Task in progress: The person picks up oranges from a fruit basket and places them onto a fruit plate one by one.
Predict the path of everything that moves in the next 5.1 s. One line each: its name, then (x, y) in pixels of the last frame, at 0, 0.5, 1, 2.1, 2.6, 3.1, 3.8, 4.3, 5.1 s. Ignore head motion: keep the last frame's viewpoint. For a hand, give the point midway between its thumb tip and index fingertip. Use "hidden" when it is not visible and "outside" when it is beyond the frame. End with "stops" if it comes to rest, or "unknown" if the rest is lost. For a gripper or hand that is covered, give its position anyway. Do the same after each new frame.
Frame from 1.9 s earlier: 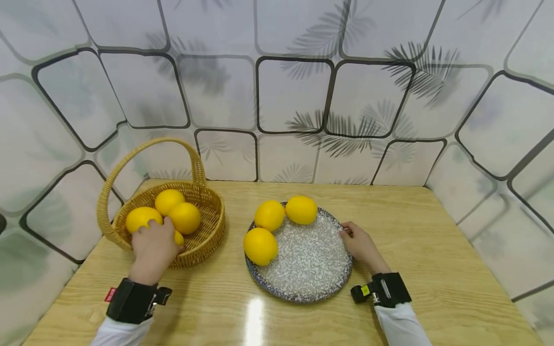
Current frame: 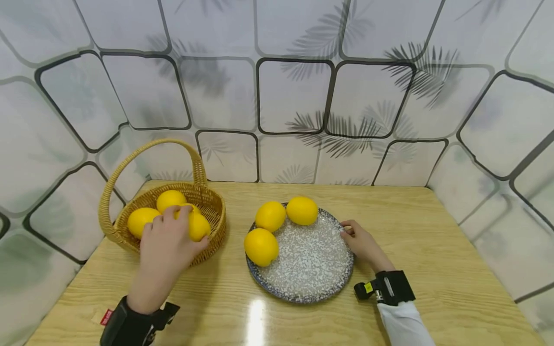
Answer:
large yellow orange: (191, 228) (221, 238) (248, 249) (291, 270) (293, 272) (294, 273) (293, 274) stops
left hand: (199, 223) (229, 235) (258, 248) (302, 271) (302, 273) (304, 272) (302, 271) (279, 247) (192, 210)

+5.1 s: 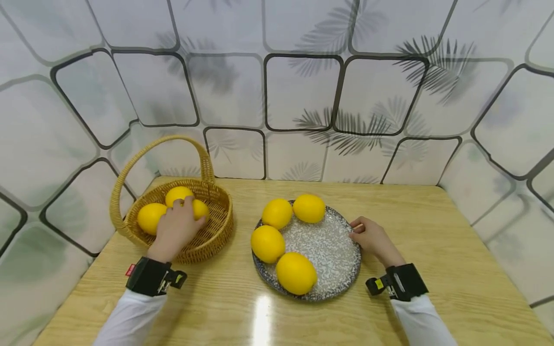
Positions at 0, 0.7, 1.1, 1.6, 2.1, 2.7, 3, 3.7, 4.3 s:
yellow orange: (193, 213) (194, 213) (195, 214) (195, 215) (198, 215) (211, 202) (224, 203) (251, 206) (280, 210)
left hand: (200, 207) (199, 208) (200, 209) (199, 211) (200, 211) (212, 202) (224, 202) (253, 207) (284, 209)

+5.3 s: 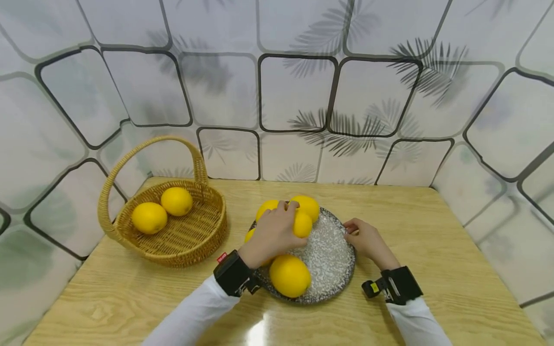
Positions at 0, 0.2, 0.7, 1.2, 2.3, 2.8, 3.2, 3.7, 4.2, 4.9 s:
left hand: (301, 222) (301, 229) (301, 232) (300, 230) (297, 227) (286, 213) (255, 194) (204, 180) (189, 185) (187, 198)

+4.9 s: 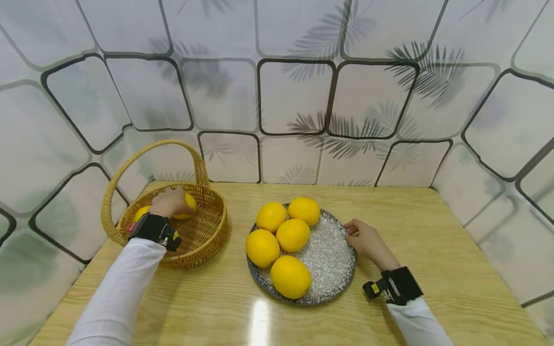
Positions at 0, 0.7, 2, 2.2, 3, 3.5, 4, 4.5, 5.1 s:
yellow orange: (181, 205) (185, 205) (205, 196) (216, 197) (278, 208) (320, 217) (332, 227) (331, 231) (327, 230)
left hand: (188, 201) (191, 199) (211, 193) (223, 195) (285, 208) (324, 217) (338, 226) stops

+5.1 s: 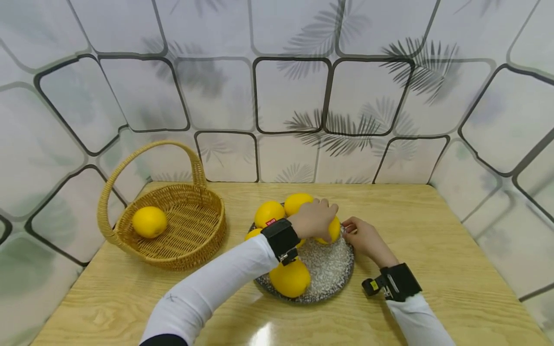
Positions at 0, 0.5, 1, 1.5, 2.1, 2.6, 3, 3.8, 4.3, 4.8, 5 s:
yellow orange: (150, 222) (150, 222) (150, 222) (150, 222) (150, 222) (150, 222) (151, 222) (153, 223) (157, 225) (163, 226) (167, 224)
left hand: (334, 225) (334, 224) (332, 225) (322, 219) (283, 206) (235, 193) (195, 193) (169, 216) (172, 227) (173, 227) (176, 217)

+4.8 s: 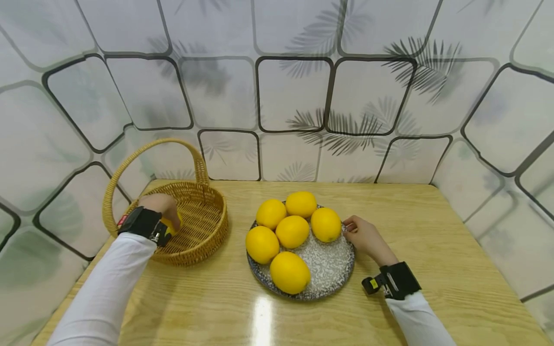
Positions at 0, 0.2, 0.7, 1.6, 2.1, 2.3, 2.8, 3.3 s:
yellow orange: (165, 222) (170, 220) (186, 205) (228, 194) (263, 200) (276, 208) (302, 223) hidden
left hand: (176, 224) (179, 215) (196, 198) (235, 191) (269, 201) (282, 209) (309, 224) unknown

